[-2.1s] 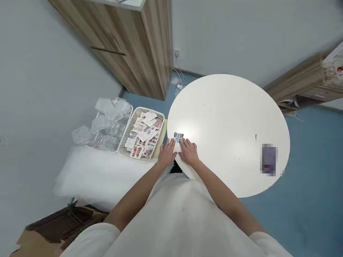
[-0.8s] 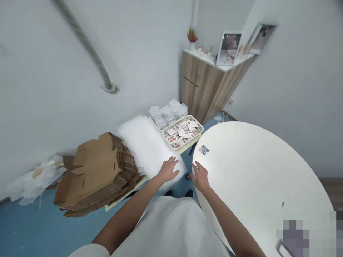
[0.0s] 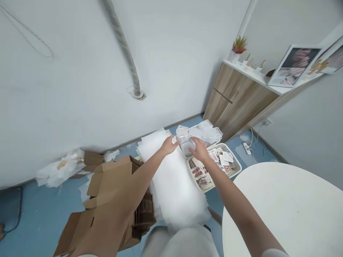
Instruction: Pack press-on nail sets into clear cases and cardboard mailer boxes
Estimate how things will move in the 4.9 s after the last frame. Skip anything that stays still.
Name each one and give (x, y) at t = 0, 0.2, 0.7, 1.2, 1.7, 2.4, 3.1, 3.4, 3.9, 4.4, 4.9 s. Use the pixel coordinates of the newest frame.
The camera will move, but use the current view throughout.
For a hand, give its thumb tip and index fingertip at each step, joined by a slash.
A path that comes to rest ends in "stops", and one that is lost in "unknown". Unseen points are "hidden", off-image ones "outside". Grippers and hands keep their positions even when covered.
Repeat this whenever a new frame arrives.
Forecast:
clear hinged plastic case: (182, 132) (182, 132) (180, 132) (192, 149) (233, 238) outside outside outside outside outside outside
left hand: (179, 141)/(175, 135) (178, 132)/(174, 131) (177, 130)/(178, 134) (188, 148)/(187, 145) (232, 236)/(228, 222) outside outside outside outside outside outside
right hand: (190, 148)/(191, 138) (186, 141)/(187, 130) (181, 137)/(182, 128) (191, 157)/(197, 143) outside/(249, 245) outside outside outside outside outside outside

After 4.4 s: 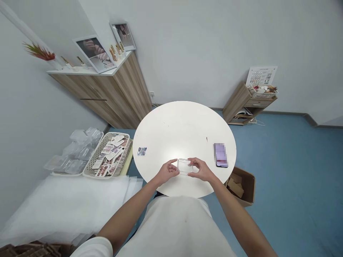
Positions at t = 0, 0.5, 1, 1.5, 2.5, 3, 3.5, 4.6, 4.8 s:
card of dark blue press-on nails: (141, 151) (141, 151) (141, 151) (141, 151) (141, 151) (141, 151) (141, 153) (156, 158) (170, 163)
clear hinged plastic case: (184, 166) (186, 165) (183, 166) (181, 166) (182, 157) stops
left hand: (179, 173)/(178, 161) (181, 178)/(181, 171) (179, 176)/(178, 170) (176, 176)/(176, 171) (177, 169)/(177, 164) (167, 170)/(168, 166) (139, 158)/(138, 149) (152, 164)/(154, 152) (166, 169)/(168, 156)
right hand: (190, 176)/(190, 167) (195, 154)/(191, 164) (193, 170)/(191, 167) (185, 175)/(185, 173) (186, 171)/(186, 165) (184, 169)/(187, 162) (148, 160)/(150, 151) (158, 165)/(160, 152) (173, 171)/(174, 157)

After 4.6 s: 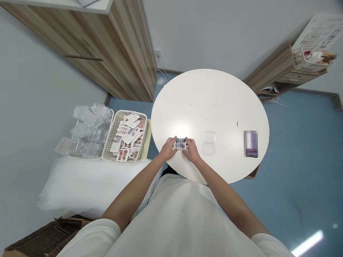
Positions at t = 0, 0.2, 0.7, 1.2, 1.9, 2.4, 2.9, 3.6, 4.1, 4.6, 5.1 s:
card of dark blue press-on nails: (181, 143) (197, 150) (210, 150) (209, 149) (208, 151) (203, 160) (206, 165) (209, 164) (220, 164) (222, 164) (199, 152)
clear hinged plastic case: (209, 143) (209, 143) (209, 143) (209, 143) (207, 145) (204, 154) (207, 158) (208, 162) (219, 162) (221, 164) (199, 152)
left hand: (177, 149)/(178, 137) (193, 155)/(195, 143) (206, 156)/(207, 144) (204, 155)/(207, 144) (206, 153)/(202, 147) (200, 156)/(197, 154) (201, 160)/(199, 156) (202, 159)/(202, 157) (212, 160)/(212, 159) (223, 170)/(217, 163) (197, 158)/(190, 149)
right hand: (184, 150)/(185, 137) (200, 157)/(201, 143) (213, 156)/(212, 145) (213, 156)/(212, 144) (211, 156)/(211, 145) (209, 166)/(210, 154) (217, 158)/(211, 153) (218, 161)/(214, 154) (233, 167)/(225, 160) (230, 168)/(225, 160) (206, 155)/(205, 149)

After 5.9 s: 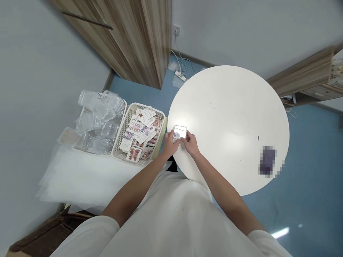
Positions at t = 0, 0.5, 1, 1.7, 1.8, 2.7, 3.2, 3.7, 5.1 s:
white foam wrap sheet: hidden hidden hidden hidden hidden (121, 177) (116, 182) (135, 187) (220, 155)
left hand: (179, 140)/(174, 129) (178, 140)/(175, 129) (176, 152)/(169, 140) (152, 192)/(145, 186) (148, 194)/(141, 188) (131, 185)/(132, 179) (124, 190)/(129, 189) (151, 195)/(149, 190) (207, 162)/(207, 155)
right hand: (182, 138)/(183, 133) (182, 140)/(185, 130) (185, 148)/(191, 134) (168, 186)/(163, 177) (160, 187)/(155, 179) (137, 187)/(129, 174) (124, 191)/(119, 178) (143, 184)/(133, 182) (235, 167)/(236, 156)

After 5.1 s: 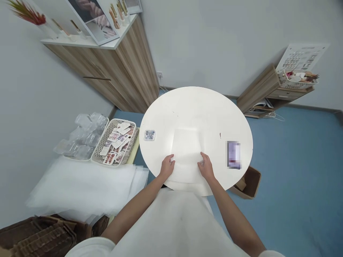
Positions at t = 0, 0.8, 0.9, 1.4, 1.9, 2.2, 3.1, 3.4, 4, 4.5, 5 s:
card of dark blue press-on nails: (150, 135) (150, 135) (150, 135) (150, 135) (150, 135) (150, 137) (190, 163) (192, 169) (192, 169) (192, 168) (190, 171)
clear hinged plastic case: (150, 135) (150, 135) (150, 135) (150, 135) (150, 135) (150, 137) (190, 163) (192, 169) (192, 169) (192, 168) (190, 171)
left hand: (174, 162)/(174, 156) (179, 172)/(182, 164) (179, 170)/(182, 162) (180, 167)/(183, 159) (149, 149)/(145, 141) (147, 145)/(145, 138) (185, 173)/(187, 166) (186, 178)/(188, 171) (185, 181)/(192, 174) (186, 181)/(191, 172) (186, 184)/(191, 173)
right hand: (201, 164)/(201, 153) (198, 173)/(196, 166) (198, 171)/(197, 164) (198, 168)/(197, 161) (163, 155)/(163, 147) (150, 147)/(154, 138) (198, 175)/(195, 166) (200, 181)/(195, 172) (198, 183)/(201, 175) (200, 177)/(204, 175) (195, 175)/(200, 172)

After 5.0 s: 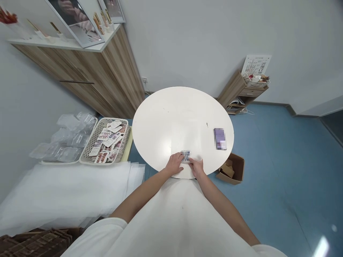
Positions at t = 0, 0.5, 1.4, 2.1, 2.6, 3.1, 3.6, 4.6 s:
white foam wrap sheet: (186, 145) (187, 146) (186, 144) (187, 146) (183, 153) (183, 154) (183, 152) (183, 151)
left hand: (183, 169)/(186, 158) (179, 164)/(185, 161) (182, 149)/(183, 149) (184, 158)/(188, 148) (185, 168)/(186, 160) (181, 162)/(182, 158) (173, 153)/(171, 156) (184, 164)/(186, 154)
right hand: (190, 158)/(194, 156) (196, 161)/(201, 158) (193, 150)/(191, 149) (191, 148)/(189, 148) (188, 169)/(185, 159) (188, 162)/(186, 160) (192, 152)/(192, 150) (194, 155)/(199, 151)

